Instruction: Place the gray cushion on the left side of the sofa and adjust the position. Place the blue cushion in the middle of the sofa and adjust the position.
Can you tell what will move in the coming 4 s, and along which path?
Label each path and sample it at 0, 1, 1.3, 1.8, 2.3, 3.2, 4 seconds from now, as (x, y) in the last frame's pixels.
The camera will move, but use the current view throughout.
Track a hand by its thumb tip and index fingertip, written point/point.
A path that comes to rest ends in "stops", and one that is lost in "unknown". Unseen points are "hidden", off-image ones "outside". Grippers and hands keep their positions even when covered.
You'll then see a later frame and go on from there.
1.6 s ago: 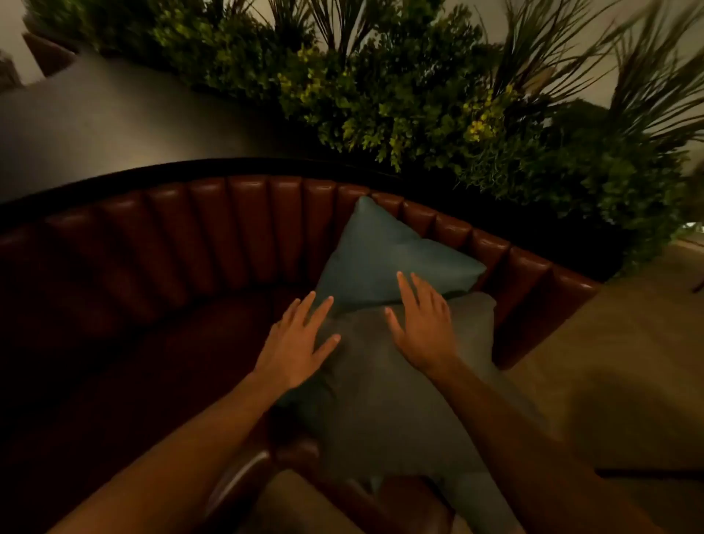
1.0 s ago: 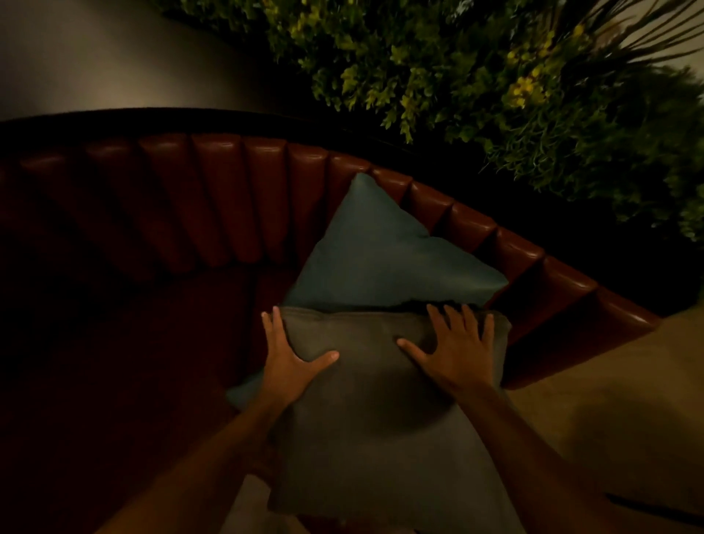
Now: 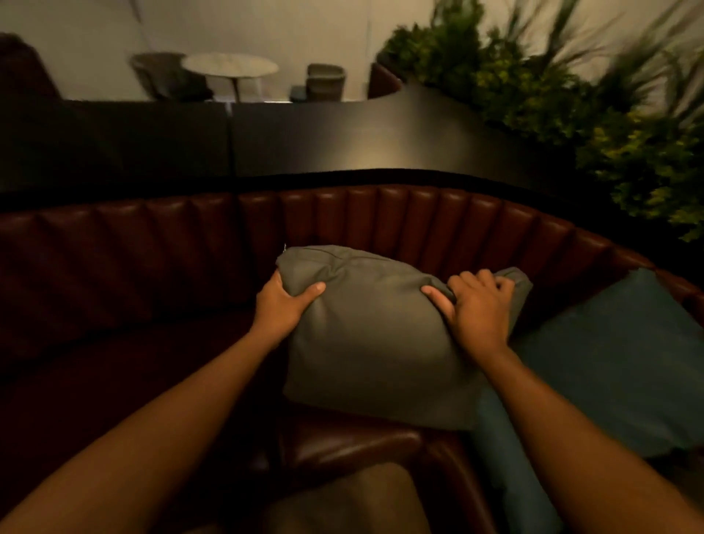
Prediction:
gray cushion: (385, 336) (21, 319) outside outside outside outside hidden
left hand: (325, 285)/(299, 265) outside outside outside outside outside (413, 272)/(423, 191)
right hand: (429, 286)/(454, 300) (74, 266)/(104, 265) (23, 284)/(55, 281) outside/(7, 302) (36, 371)/(8, 316) (33, 286)/(32, 237) (545, 275)/(629, 212)

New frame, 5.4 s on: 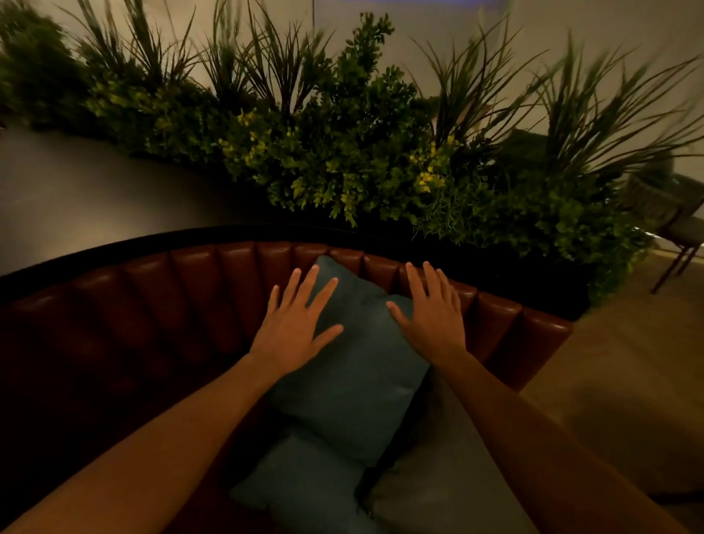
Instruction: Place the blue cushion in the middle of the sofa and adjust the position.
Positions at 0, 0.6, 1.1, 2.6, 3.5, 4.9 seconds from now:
blue cushion: (354, 363) (354, 363) (350, 351) (44, 403) outside outside
left hand: (340, 324)/(331, 276) (341, 319)/(326, 280) (327, 327)/(302, 297) outside unknown
right hand: (388, 304)/(412, 266) (361, 307)/(383, 273) (361, 309)/(376, 313) (103, 324)/(126, 291) outside outside

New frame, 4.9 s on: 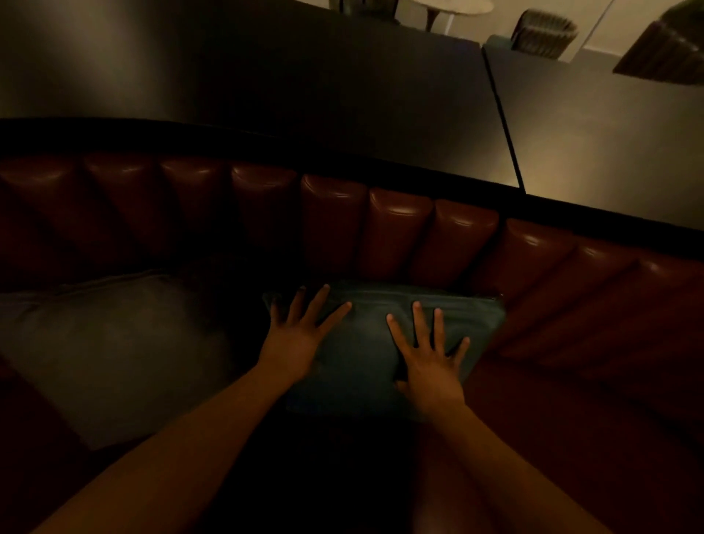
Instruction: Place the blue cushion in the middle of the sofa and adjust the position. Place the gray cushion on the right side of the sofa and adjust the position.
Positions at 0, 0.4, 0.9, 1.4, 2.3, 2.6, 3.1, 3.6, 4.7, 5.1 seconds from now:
blue cushion: (368, 352) (368, 351) (345, 345) stops
left hand: (322, 364)/(345, 299) (328, 367)/(344, 299) (564, 366)/(565, 293) outside unknown
right hand: (395, 382)/(395, 313) (392, 374)/(393, 311) (593, 365)/(637, 312) outside unknown

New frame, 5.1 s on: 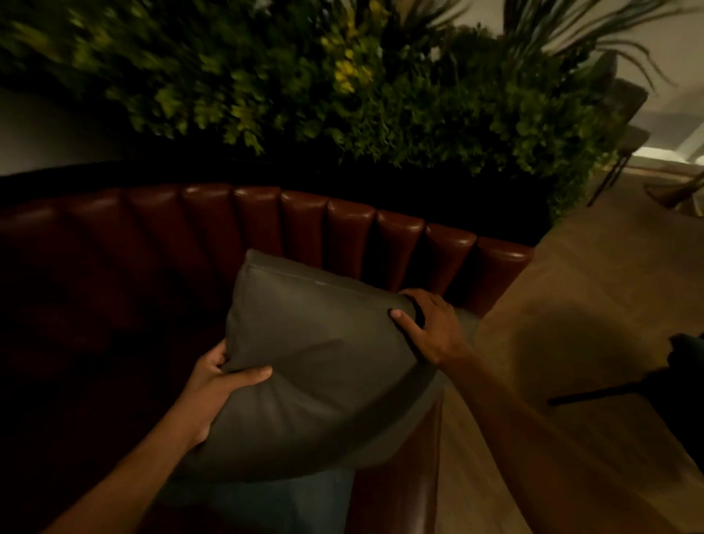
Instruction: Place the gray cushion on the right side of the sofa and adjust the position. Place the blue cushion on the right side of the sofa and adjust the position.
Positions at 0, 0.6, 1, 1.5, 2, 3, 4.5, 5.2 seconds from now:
gray cushion: (324, 369) outside outside outside outside outside outside outside
left hand: (275, 387)/(262, 343) outside unknown
right hand: (393, 307)/(397, 297) (30, 347)/(113, 362) outside outside outside outside outside (83, 486)/(96, 464)

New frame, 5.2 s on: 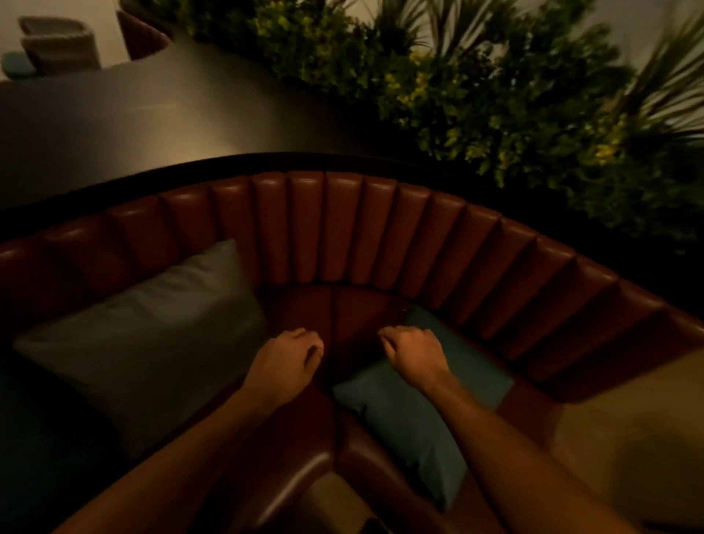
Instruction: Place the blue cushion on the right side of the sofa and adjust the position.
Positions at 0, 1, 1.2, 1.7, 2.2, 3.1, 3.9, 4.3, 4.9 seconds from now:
blue cushion: (424, 407) (424, 407) (424, 407) (420, 402) (416, 390) (339, 305) (334, 270) (323, 268) (327, 266)
left hand: (319, 349)/(319, 353) (421, 364)/(413, 339) (426, 356)/(414, 330) (407, 346)/(380, 340) (399, 339)/(376, 338) (299, 287)/(280, 276) (298, 281)/(279, 272) (297, 292)/(275, 288) (305, 271)/(287, 233)
right hand: (382, 339)/(378, 333) (448, 358)/(456, 346) (446, 347)/(457, 340) (444, 333)/(454, 335) (443, 323)/(459, 335) (369, 247)/(384, 259) (340, 229)/(352, 232) (318, 235)/(326, 230) (320, 251)/(326, 224)

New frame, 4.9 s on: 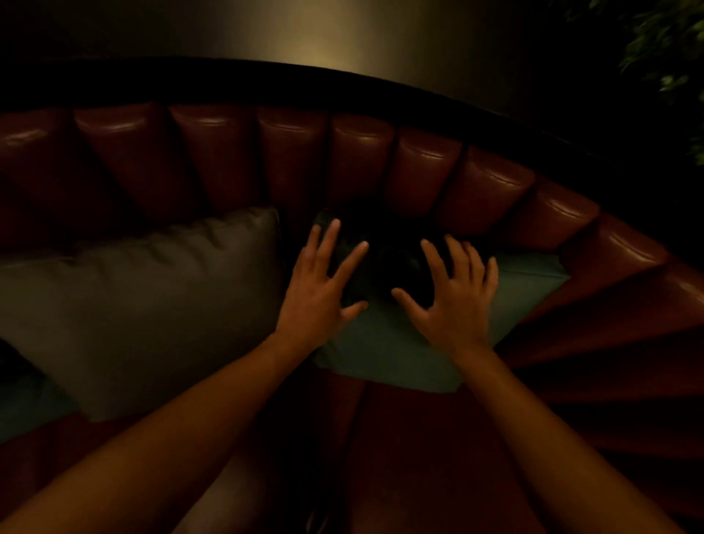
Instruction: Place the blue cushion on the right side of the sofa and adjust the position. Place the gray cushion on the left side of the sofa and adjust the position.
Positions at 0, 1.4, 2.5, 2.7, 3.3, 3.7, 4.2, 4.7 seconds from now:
blue cushion: (401, 314) outside hidden hidden hidden hidden hidden hidden
right hand: (400, 286)/(430, 243) outside unknown

